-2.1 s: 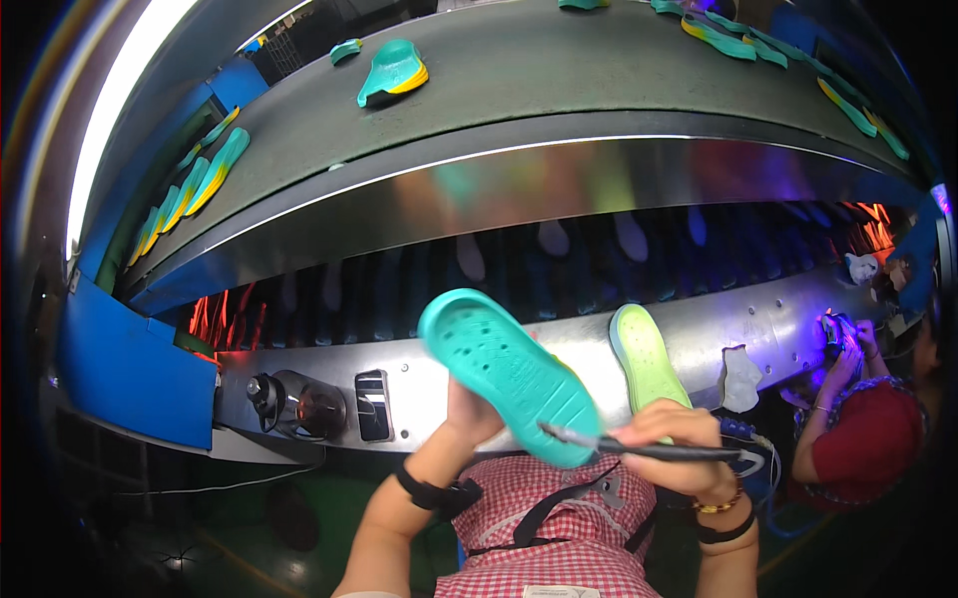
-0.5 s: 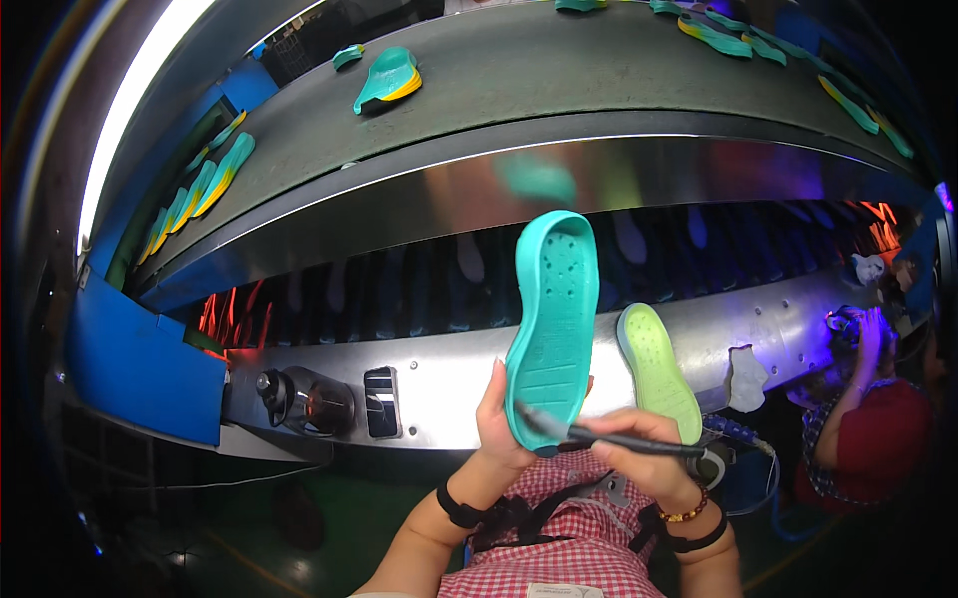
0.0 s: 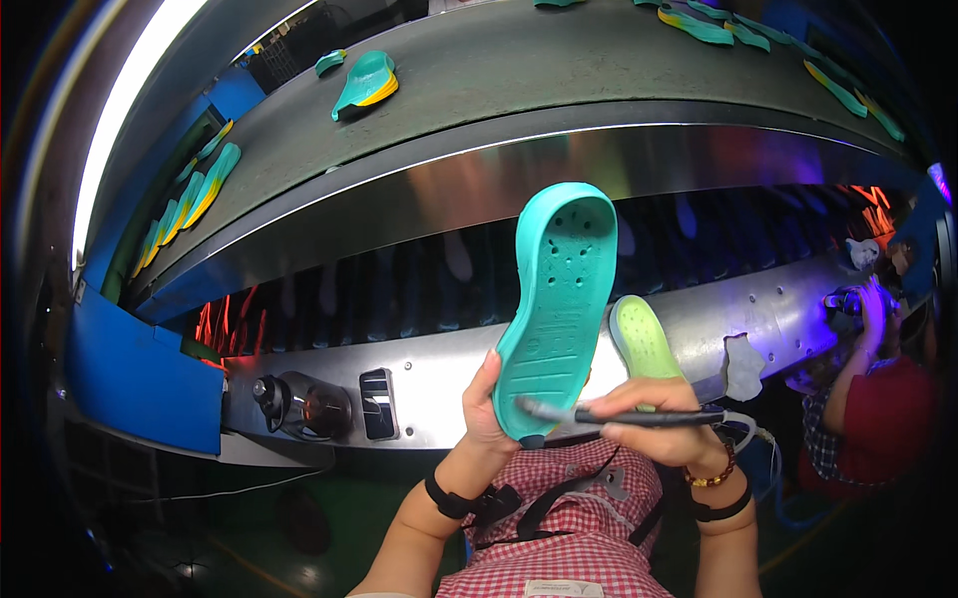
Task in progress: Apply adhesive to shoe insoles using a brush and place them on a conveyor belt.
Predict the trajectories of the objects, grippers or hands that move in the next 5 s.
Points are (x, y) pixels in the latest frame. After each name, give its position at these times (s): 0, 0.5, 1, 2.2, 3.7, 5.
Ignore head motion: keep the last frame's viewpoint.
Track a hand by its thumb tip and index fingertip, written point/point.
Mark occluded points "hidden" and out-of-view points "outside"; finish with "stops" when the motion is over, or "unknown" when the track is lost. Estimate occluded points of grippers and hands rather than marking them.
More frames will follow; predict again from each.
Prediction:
teal and yellow shoe sole: (555, 311) (611, 374) (594, 411) (616, 354) (607, 346) (597, 372)
black-handled glue brush: (617, 417) (622, 446) (650, 446) (638, 370) (629, 424) (686, 387)
left hand: (484, 346)/(550, 325) (558, 367)/(590, 367) (561, 395)/(581, 399) (576, 367)/(592, 348) (548, 350)/(590, 344) (545, 369)/(581, 375)
right hand: (608, 435)/(596, 415) (619, 456)/(602, 438) (649, 460)/(622, 449) (613, 374)/(610, 375) (638, 451)/(627, 438) (688, 397)/(685, 387)

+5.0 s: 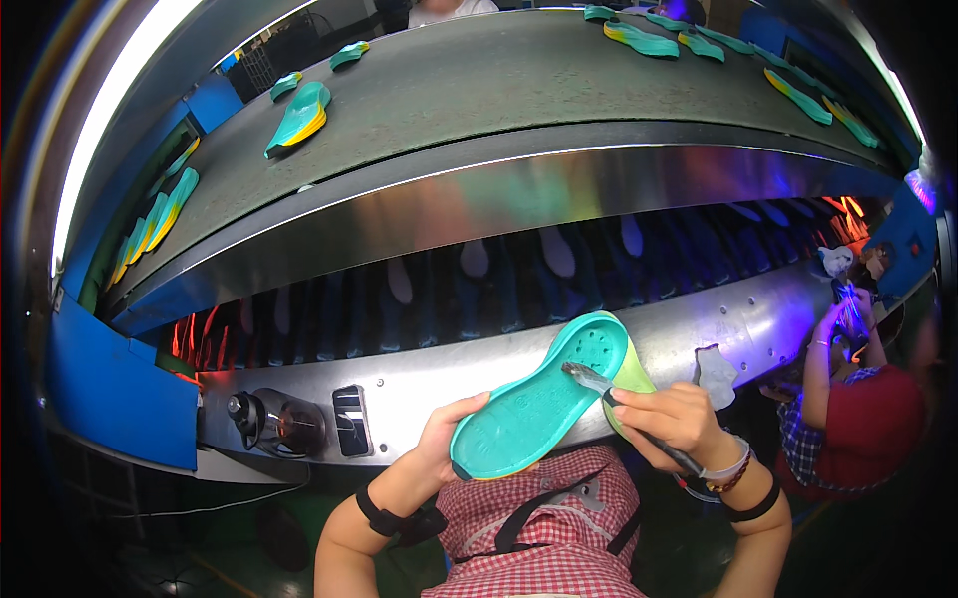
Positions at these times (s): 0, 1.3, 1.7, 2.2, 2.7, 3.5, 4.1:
teal and yellow shoe sole: (539, 398) (534, 386) (540, 391) (548, 397) (561, 376) (559, 375) (568, 378)
black-handled glue brush: (629, 416) (613, 410) (611, 388) (622, 393) (616, 409) (649, 384) (611, 396)
left hand: (484, 395)/(524, 399) (495, 387)/(534, 387) (510, 393)/(539, 389) (519, 395)/(546, 397) (535, 385)/(555, 381) (510, 382)/(550, 379) (547, 388)/(564, 373)
right hand: (633, 425)/(626, 416) (618, 427)/(606, 404) (609, 400)/(602, 382) (618, 403)/(612, 386) (612, 422)/(604, 404) (656, 396)/(646, 382) (609, 407)/(604, 384)

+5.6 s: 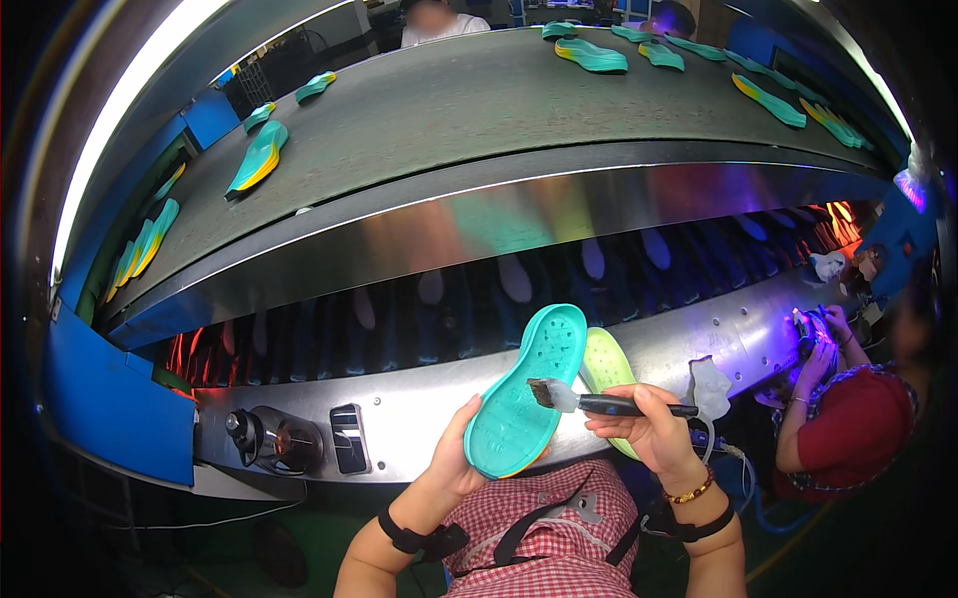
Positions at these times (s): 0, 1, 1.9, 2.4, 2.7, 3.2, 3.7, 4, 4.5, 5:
teal and yellow shoe sole: (527, 390) (533, 396) (530, 392) (351, 128) (324, 136) stops
teal and yellow shoe sole: (662, 55) (662, 55) (662, 55) (662, 55) (662, 55) (662, 55) hidden hidden hidden (627, 78)
black-handled glue brush: (611, 404) (615, 367) (682, 379) (695, 382) (655, 389) (630, 402) hidden hidden hidden (608, 400)
left hand: (477, 395)/(525, 393) (490, 400)/(528, 397) (493, 404)/(515, 390) (293, 179)/(357, 163) (333, 137)/(360, 141) (465, 69)/(447, 69) (591, 88)/(579, 62) (585, 85)/(582, 61) (630, 85)/(618, 71) (571, 109)/(544, 98)
right hand: (641, 390)/(605, 394) (611, 367)/(603, 356) (716, 377)/(699, 377) (720, 381)/(703, 377) (673, 388)/(661, 384) (637, 401)/(617, 399) (645, 393)/(630, 395) (655, 385)/(641, 389) (660, 367)/(646, 369) (620, 402)/(606, 407)

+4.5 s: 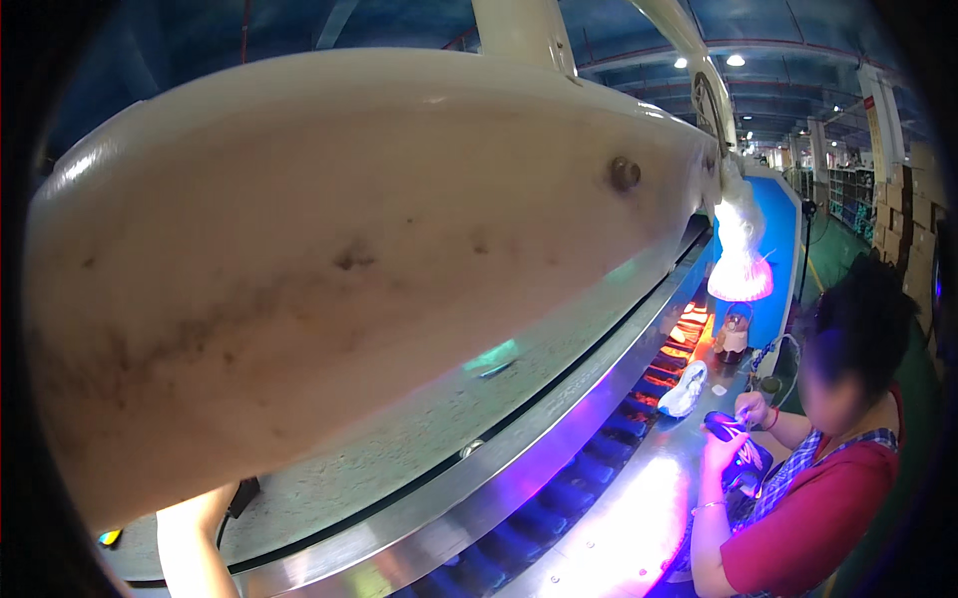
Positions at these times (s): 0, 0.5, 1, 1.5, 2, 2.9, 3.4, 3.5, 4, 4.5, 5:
teal and yellow shoe sole: hidden (214, 488) hidden (131, 546) hidden hidden hidden hidden (131, 553) hidden hidden
left hand: (323, 398)/(314, 378) (219, 505)/(204, 491) (177, 587)/(152, 560) (182, 593)/(155, 569) (176, 590)/(152, 567) (157, 588)/(137, 562) (167, 589)/(142, 558) (168, 589)/(141, 559) (177, 568)/(156, 553) unknown

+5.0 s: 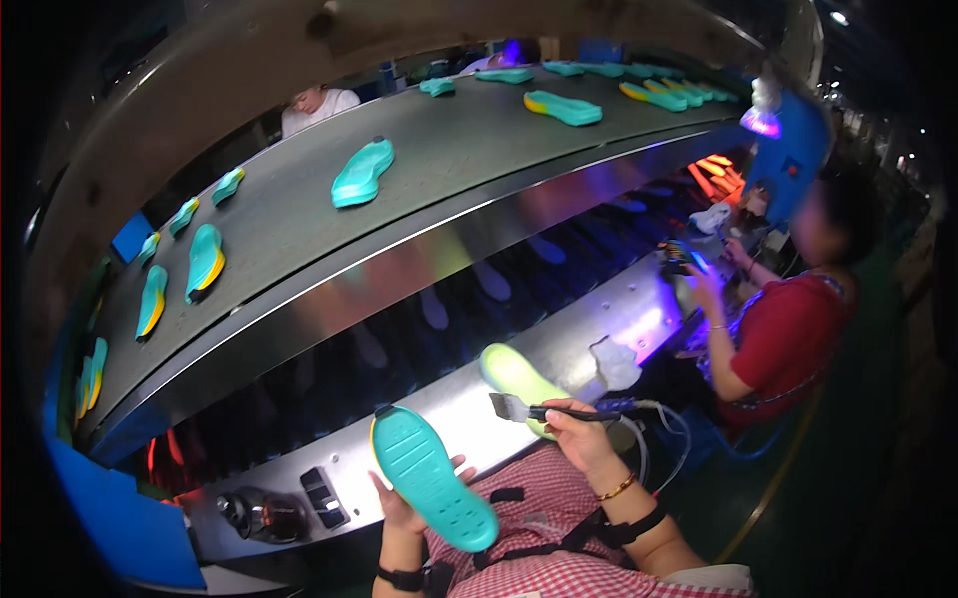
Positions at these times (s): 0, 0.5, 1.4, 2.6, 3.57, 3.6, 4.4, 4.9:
teal and yellow shoe sole: (431, 478) (462, 470) (441, 468) (349, 449) (459, 474) (458, 478) (432, 489) (410, 489)
black-handled glue brush: (554, 413) (489, 428) (457, 454) (480, 470) (513, 502) (505, 500) (486, 470) (467, 489)
left hand: (386, 470)/(440, 446) (400, 459)/(457, 435) (370, 461)/(419, 427) (301, 483)/(347, 427) (407, 484)/(447, 472) (406, 483)/(448, 471) (353, 471)/(423, 439) (328, 485)/(383, 438)
right hand: (548, 416)/(542, 404) (483, 433)/(475, 425) (448, 475)/(435, 461) (480, 480)/(466, 470) (519, 520)/(497, 518) (518, 518)/(496, 516) (479, 488)/(469, 472) (462, 516)/(447, 502)

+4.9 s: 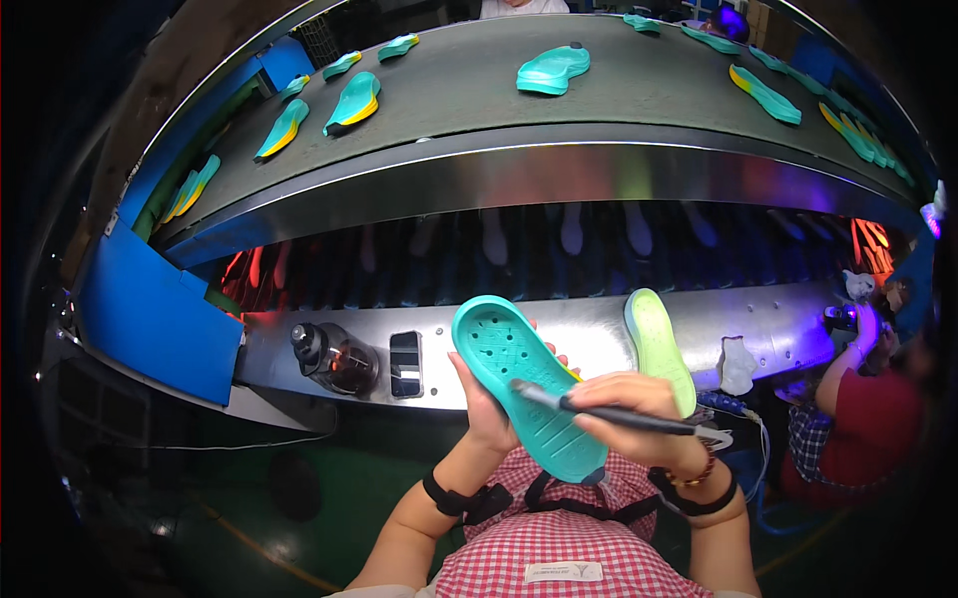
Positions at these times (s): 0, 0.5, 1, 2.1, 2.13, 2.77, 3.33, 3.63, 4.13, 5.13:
teal and yellow shoe sole: (527, 389) (487, 357) (507, 313) (582, 388) (583, 390) (552, 388) (558, 350) (556, 364) (547, 347) (384, 77)
black-handled glue brush: (602, 411) (625, 441) (600, 429) (610, 451) (607, 453) (630, 433) (599, 401) (608, 349) (570, 406) (688, 363)
left hand: (442, 351)/(525, 326) (397, 330)/(484, 300) (458, 344)/(524, 313) (540, 372)/(570, 375) (543, 374)/(573, 378) (515, 380)/(543, 377) (517, 355)/(551, 349) (528, 365)/(560, 356) (512, 348)/(546, 346) (706, 592)/(729, 568)
right hand: (580, 437)/(576, 416) (607, 459)/(599, 439) (582, 442)/(575, 420) (614, 462)/(585, 460) (615, 458)/(587, 456) (638, 441)/(614, 432) (591, 400)/(587, 390) (594, 349)/(600, 329) (571, 418)/(560, 395) (719, 363)/(695, 359)

